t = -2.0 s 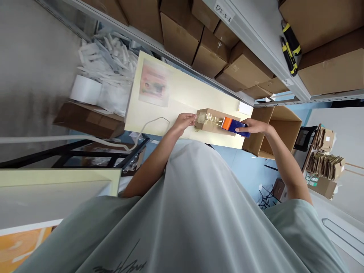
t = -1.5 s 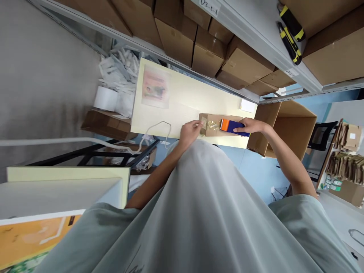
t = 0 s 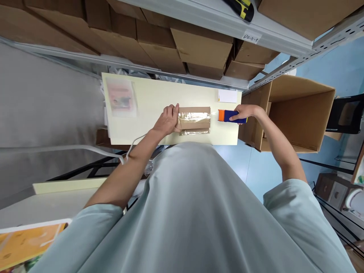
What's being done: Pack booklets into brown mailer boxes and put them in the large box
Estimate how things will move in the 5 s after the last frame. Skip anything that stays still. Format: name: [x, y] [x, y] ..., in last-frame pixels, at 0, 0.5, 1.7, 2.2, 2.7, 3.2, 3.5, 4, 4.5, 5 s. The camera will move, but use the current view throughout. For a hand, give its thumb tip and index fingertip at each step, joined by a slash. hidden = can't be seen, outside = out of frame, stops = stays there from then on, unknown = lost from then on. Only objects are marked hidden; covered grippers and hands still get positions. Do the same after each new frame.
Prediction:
small brown cardboard mailer box: [194, 119] [194, 119] [172, 123] [172, 123] [172, 123] [188, 120] [189, 120] [189, 121] [186, 121] [165, 115]
orange and blue tape dispenser: [232, 116] [231, 116] outside outside outside stops
left hand: [185, 132]/[178, 105] [185, 130]/[178, 104] [181, 69]/[160, 5] [132, 52]/[110, 3] [156, 123]/[149, 113] unknown
right hand: [227, 123]/[233, 122] [226, 124]/[233, 122] [171, 27]/[177, 12] outside [196, 75]/[201, 59] [194, 115]/[212, 109] [203, 115]/[211, 110] [204, 115]/[215, 111] [208, 119]/[211, 116] [190, 130]/[193, 124]

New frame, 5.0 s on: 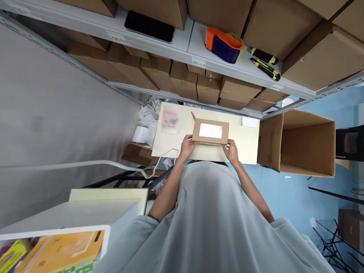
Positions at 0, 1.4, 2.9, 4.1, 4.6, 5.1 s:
pink booklet in translucent white sleeve: [171, 120] [171, 120] [171, 120] [172, 118] [171, 115] [212, 127]
left hand: [195, 143]/[195, 136] [190, 135]/[188, 131] [198, 147]/[198, 134] [163, 121]/[164, 122] [158, 116]/[162, 118] [206, 128]/[203, 127]
right hand: [224, 145]/[225, 141] [229, 140]/[228, 141] [234, 136]/[234, 136] [171, 128]/[171, 127] [174, 124]/[186, 113] [220, 127]/[218, 130]

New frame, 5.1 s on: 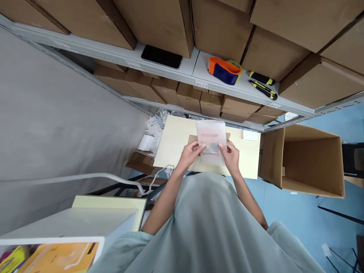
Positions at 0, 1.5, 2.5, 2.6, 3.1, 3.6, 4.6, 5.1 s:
small brown cardboard mailer box: [209, 144] [209, 144] [209, 144] [209, 144] [209, 144] [216, 145] [216, 144] [217, 151]
pink booklet in translucent white sleeve: [212, 142] [212, 151] [220, 149] [219, 151] [216, 151] [217, 148] stops
left hand: [205, 144]/[204, 142] [205, 144]/[209, 144] [213, 147]/[217, 148] [212, 146]/[216, 148] [209, 148]/[210, 151] [204, 149]/[202, 137] [204, 148]/[200, 133] [204, 150]/[207, 136]
right hand: [218, 144]/[217, 146] [220, 148]/[217, 146] [230, 149]/[227, 149] [228, 149]/[226, 149] [226, 150]/[224, 152] [231, 150]/[230, 141] [228, 149]/[233, 138] [228, 151]/[230, 143]

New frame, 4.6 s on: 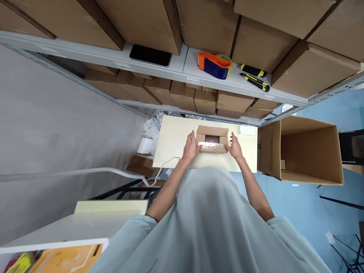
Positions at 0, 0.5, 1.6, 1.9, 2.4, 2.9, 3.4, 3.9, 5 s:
orange and blue tape dispenser: [214, 65] [214, 65] [214, 65] [214, 65] [207, 63] [211, 131] [223, 142] [214, 156] [224, 161]
left hand: [201, 145]/[196, 130] [201, 146]/[202, 133] [195, 137]/[198, 135] [197, 114]/[201, 111] [199, 101]/[204, 97] [202, 141]/[203, 139] [195, 156]/[198, 146] [168, 169]/[173, 163] [178, 149]/[182, 151]
right hand: [225, 145]/[230, 133] [225, 146]/[226, 138] [223, 137]/[219, 136] [219, 87]/[219, 79] [207, 72]/[207, 62] [201, 142]/[204, 131] [206, 155]/[209, 147] [212, 165]/[207, 163] [219, 167]/[225, 165]

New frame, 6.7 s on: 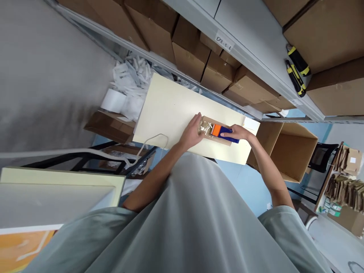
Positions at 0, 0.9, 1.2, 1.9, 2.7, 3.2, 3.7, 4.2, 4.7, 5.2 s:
orange and blue tape dispenser: [226, 133] [242, 142] [256, 147] [240, 144] [266, 77] [261, 36] [265, 39] stops
left hand: [204, 132]/[203, 114] [206, 137]/[206, 119] [207, 137]/[204, 119] [210, 141]/[205, 118] [256, 117]/[264, 82] [242, 101]/[246, 71] [200, 129]/[189, 119] [215, 126]/[199, 115] [217, 128]/[202, 114] [207, 124]/[196, 116]
right hand: [219, 137]/[231, 137] [235, 145]/[240, 148] [252, 149]/[256, 152] [234, 143]/[235, 143] [266, 94]/[266, 85] [264, 47]/[265, 39] [237, 136]/[241, 129] [225, 132]/[233, 129] [227, 131]/[236, 129] unknown

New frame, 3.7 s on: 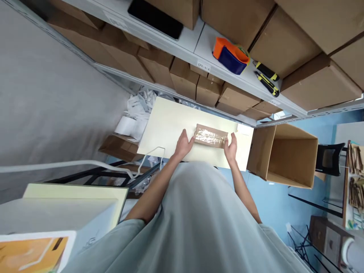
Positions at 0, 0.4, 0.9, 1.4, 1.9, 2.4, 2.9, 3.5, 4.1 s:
small brown cardboard mailer box: [210, 136] [211, 136] [211, 136] [211, 137] [211, 137] [210, 137] [202, 132] stops
left hand: [194, 135]/[185, 128] [209, 132]/[194, 124] [210, 133]/[196, 122] [201, 131]/[193, 126] [200, 133]/[197, 128] [196, 138]/[196, 131] [187, 133]/[189, 129] [186, 137]/[186, 128] [185, 137]/[187, 128]
right hand: [229, 137]/[232, 131] [219, 136]/[227, 134] [221, 135]/[230, 134] unknown

